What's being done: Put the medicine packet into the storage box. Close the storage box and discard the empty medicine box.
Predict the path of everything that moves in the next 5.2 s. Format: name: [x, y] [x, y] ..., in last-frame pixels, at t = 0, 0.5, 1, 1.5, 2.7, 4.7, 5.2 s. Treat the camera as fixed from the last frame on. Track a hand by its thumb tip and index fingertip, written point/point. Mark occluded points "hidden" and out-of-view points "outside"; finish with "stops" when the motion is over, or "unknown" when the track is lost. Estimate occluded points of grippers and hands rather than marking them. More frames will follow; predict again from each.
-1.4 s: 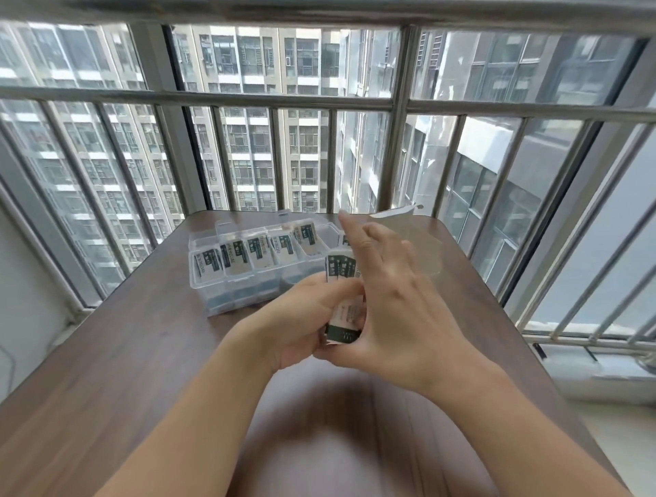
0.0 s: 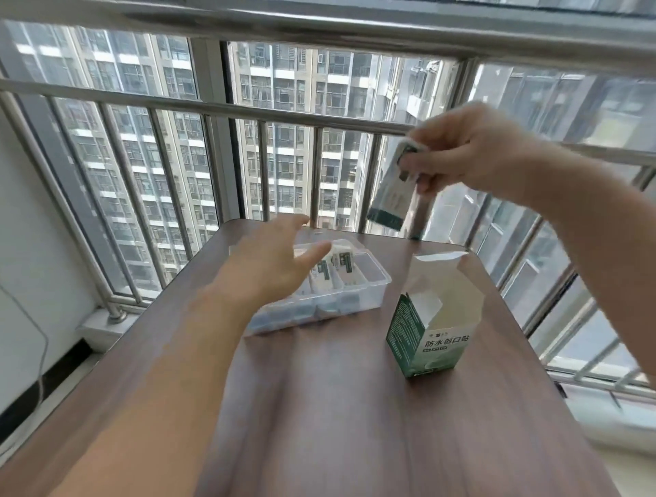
white and green bandage packets: [395, 187] [366, 257] [368, 269] [369, 270] [346, 274] hidden hidden
left hand: [331, 241]/[311, 215] [349, 281]/[342, 242] [355, 281]/[348, 249] [358, 278]/[340, 247] [291, 265]/[282, 250] [287, 310]/[260, 244] [271, 290]/[267, 261]
right hand: [407, 171]/[397, 171] [362, 247]/[361, 252] [361, 259]/[372, 263] [356, 260]/[355, 258] [338, 262]/[342, 256] unknown

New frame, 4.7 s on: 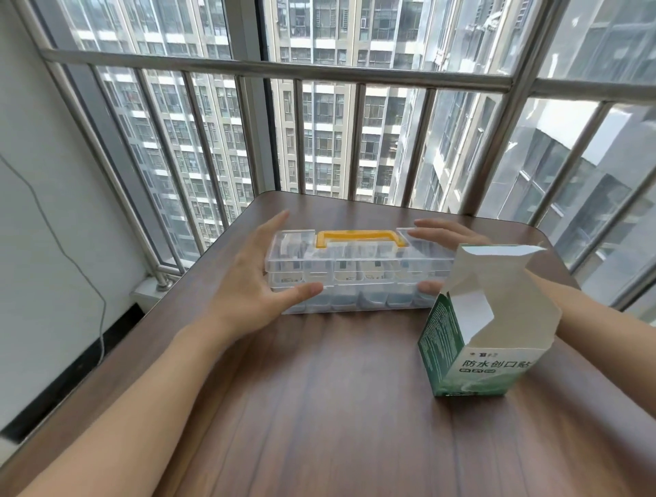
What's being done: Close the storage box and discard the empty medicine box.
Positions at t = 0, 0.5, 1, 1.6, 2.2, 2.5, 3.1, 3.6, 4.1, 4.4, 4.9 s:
clear plastic storage box with yellow handle: [359, 271] [359, 272] [357, 268] [371, 263] [421, 277] [421, 277] [421, 277] [421, 277] [421, 277] hidden hidden
green and white cardboard medicine box: [487, 331] [487, 331] [487, 331] [487, 331] [430, 337] [389, 331] [375, 325] [388, 330] [196, 312] outside outside
left hand: [320, 287]/[293, 213] [304, 264]/[300, 232] [297, 252]/[291, 220] [312, 235]/[310, 231] [522, 409]/[461, 259] [436, 343]/[397, 258] [373, 260]/[362, 259] [410, 265]/[407, 278] [73, 278]/[116, 289] outside outside

